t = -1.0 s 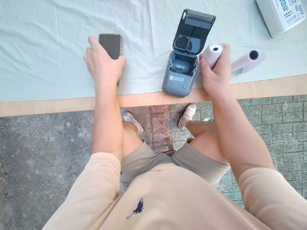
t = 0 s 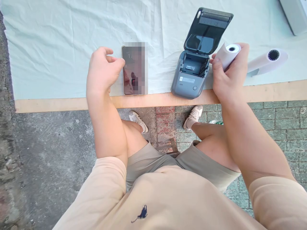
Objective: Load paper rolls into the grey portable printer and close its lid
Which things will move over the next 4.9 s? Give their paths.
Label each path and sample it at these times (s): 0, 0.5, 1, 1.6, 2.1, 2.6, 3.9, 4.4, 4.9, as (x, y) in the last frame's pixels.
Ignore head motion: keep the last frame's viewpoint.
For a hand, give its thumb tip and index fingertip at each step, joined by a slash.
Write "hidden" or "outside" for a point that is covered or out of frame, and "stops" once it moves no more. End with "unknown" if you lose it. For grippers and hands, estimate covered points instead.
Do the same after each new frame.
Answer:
white paper roll with small core: (227, 56) (226, 56) (226, 56) (226, 56) (225, 57) (224, 57) (224, 57) (224, 57) (231, 50)
left hand: (117, 75)/(111, 54) (123, 81)/(114, 58) (132, 83)/(125, 61) (130, 86)/(125, 68) (132, 87)/(126, 68) (133, 85)/(127, 69) (113, 61)/(122, 40) (108, 62)/(117, 52) (113, 60)/(115, 52)
right hand: (214, 63)/(223, 56) (212, 64)/(222, 57) (211, 65)/(222, 55) (212, 67)/(223, 54) (212, 66)/(222, 55) (212, 66)/(221, 55) (212, 67)/(221, 55) (211, 68)/(220, 56) (215, 61)/(231, 43)

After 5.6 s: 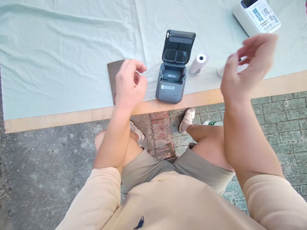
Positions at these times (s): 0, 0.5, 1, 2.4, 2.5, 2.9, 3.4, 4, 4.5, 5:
grey portable printer: (173, 74) (172, 73) (168, 81) (162, 79) (163, 78) (166, 80) (162, 77) (166, 87) (165, 87) (162, 85)
white paper roll with large black core: (231, 67) (231, 67) (231, 67) (178, 60) (163, 75) (169, 79) (161, 82) (168, 100) (166, 100) (159, 100)
left hand: (147, 74)/(145, 74) (169, 80)/(160, 81) (153, 68)/(160, 75) (146, 70)/(158, 75) (149, 71)/(157, 76) (152, 72)/(158, 75) (160, 81)/(156, 75) (168, 99)/(159, 71) (150, 75)/(159, 71) (148, 78)/(156, 78)
right hand: (223, 58)/(232, 52) (172, 79)/(180, 66) (173, 69)/(181, 70) (175, 70)/(171, 55) (164, 84)/(160, 75) (169, 82)/(167, 78) (159, 92)/(165, 96) (174, 66)/(174, 55) (162, 86)/(166, 62) (163, 97)/(164, 61)

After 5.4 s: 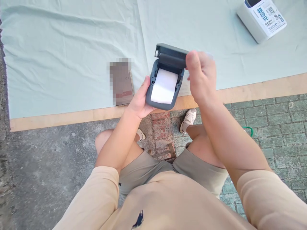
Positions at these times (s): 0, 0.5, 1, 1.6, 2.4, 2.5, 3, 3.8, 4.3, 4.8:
grey portable printer: (166, 80) (170, 76) (165, 73) (167, 71) (167, 72) (167, 72) (167, 72) (162, 71) (162, 71) (167, 75)
white paper roll with small core: (202, 62) (202, 62) (202, 62) (202, 62) (202, 62) (202, 62) (199, 47) (162, 78) (161, 80) (166, 85)
white paper roll with large black core: (165, 85) (168, 85) (253, 33) (242, 57) (223, 59) stops
left hand: (150, 73)/(165, 77) (155, 76)/(164, 76) (144, 71)/(164, 78) (150, 71)/(165, 76) (150, 73)/(166, 75) (151, 73)/(165, 76) (154, 75)/(165, 76) (150, 76)/(160, 75) (158, 82)/(158, 76) (163, 90)/(161, 77)

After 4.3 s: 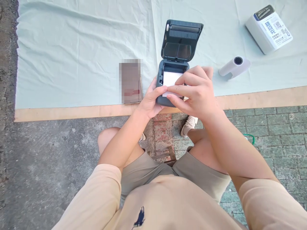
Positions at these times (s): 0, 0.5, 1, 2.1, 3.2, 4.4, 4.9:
grey portable printer: (174, 72) (178, 77) (174, 85) (179, 77) (178, 74) (180, 76) (176, 74)
white paper roll with small core: (172, 81) (176, 86) (173, 96) (179, 87) (205, 69) hidden hidden
white paper roll with large black core: (233, 66) (233, 66) (233, 66) (233, 66) (233, 66) (182, 77) (173, 82)
left hand: (169, 83)/(169, 77) (174, 91)/(171, 78) (158, 75)/(172, 77) (170, 79)/(177, 78) (162, 75)/(174, 79) (167, 78)/(173, 79) (170, 82)/(174, 80)
right hand: (166, 91)/(167, 95) (205, 58)/(210, 26) (174, 86)/(180, 56) (182, 84)/(176, 76) (195, 76)/(201, 66) (183, 79)/(172, 75) (170, 94)/(172, 99)

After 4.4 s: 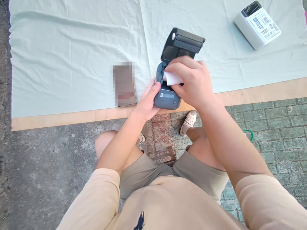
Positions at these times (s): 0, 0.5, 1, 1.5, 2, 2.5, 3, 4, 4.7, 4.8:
grey portable printer: (171, 77) (166, 75) (170, 86) (167, 84) (166, 84) (169, 81) (173, 78) (166, 74) stops
white paper roll with large black core: (173, 77) (164, 84) (168, 99) (165, 100) (164, 99) (169, 88) (173, 91) (229, 62) (231, 63) (231, 63)
left hand: (159, 79)/(164, 80) (161, 83)/(165, 81) (166, 91)/(166, 81) (149, 77)/(162, 78) (150, 77)/(161, 77) (150, 77)/(166, 78) (162, 83)/(166, 78) (151, 77)/(163, 77) stops
right hand: (174, 79)/(163, 76) (161, 95)/(164, 100) (193, 58)/(196, 40) (168, 88)/(170, 63) (171, 87)/(169, 66) (189, 61)/(186, 67) (177, 87)/(170, 78) (206, 62)/(211, 50) (183, 69)/(191, 55) (182, 71)/(191, 58)

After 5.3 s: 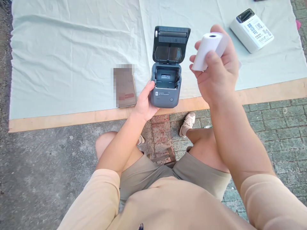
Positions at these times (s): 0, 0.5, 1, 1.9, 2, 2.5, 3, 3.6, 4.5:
grey portable printer: (167, 75) (170, 80) (167, 76) (168, 86) (167, 86) (169, 82) (175, 81) (169, 77) (170, 77)
white paper roll with small core: (207, 51) (170, 80) (166, 84) (168, 97) (167, 98) (168, 86) (176, 91) (202, 71) (196, 70)
left hand: (152, 78)/(163, 79) (160, 81)/(164, 79) (160, 81)/(165, 84) (154, 77)/(165, 80) (153, 76)/(165, 80) (151, 75)/(166, 78) (166, 83)/(170, 80) (156, 78)/(164, 80) (156, 78)/(165, 80)
right hand: (209, 51)/(204, 30) (171, 80)/(168, 86) (164, 87)/(164, 96) (167, 86)/(172, 63) (166, 88)/(172, 63) (180, 68)/(187, 68) (176, 89)/(170, 80) (196, 68)/(199, 61) (215, 73)/(240, 53)

